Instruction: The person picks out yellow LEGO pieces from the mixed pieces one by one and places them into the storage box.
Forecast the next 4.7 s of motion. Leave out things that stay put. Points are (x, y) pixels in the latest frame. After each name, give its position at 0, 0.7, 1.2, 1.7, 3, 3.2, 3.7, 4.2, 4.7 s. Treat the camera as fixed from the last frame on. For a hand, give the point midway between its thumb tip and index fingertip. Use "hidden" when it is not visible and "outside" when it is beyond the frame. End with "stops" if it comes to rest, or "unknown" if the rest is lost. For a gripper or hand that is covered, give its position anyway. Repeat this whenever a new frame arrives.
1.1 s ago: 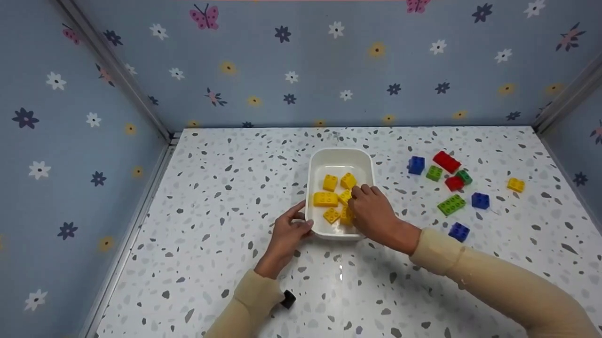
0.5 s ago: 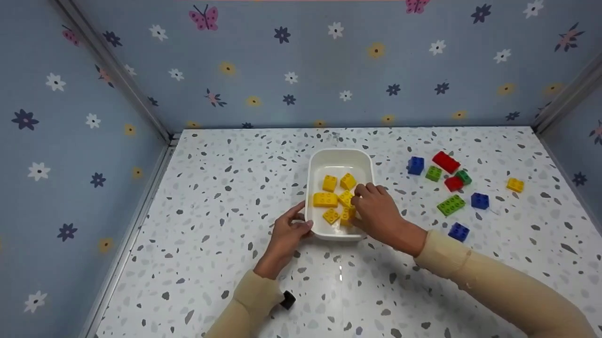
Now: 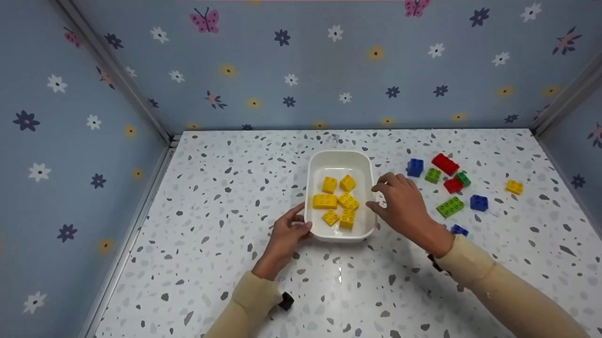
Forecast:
left hand: (302, 208) (279, 195) (263, 187) (266, 190) (282, 192) (291, 194) (303, 203) stops
right hand: (363, 195) (394, 178) (389, 179) (385, 184) (456, 163) (478, 164) (498, 175) (505, 186) (518, 190)

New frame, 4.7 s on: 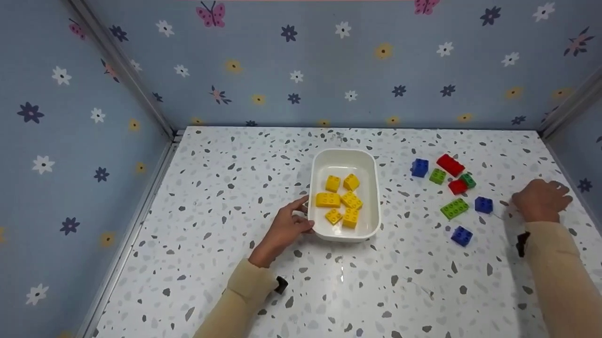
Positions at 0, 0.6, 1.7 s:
small yellow LEGO brick: hidden (487, 172) (371, 175)
right hand: (524, 193) (481, 170) (360, 171)

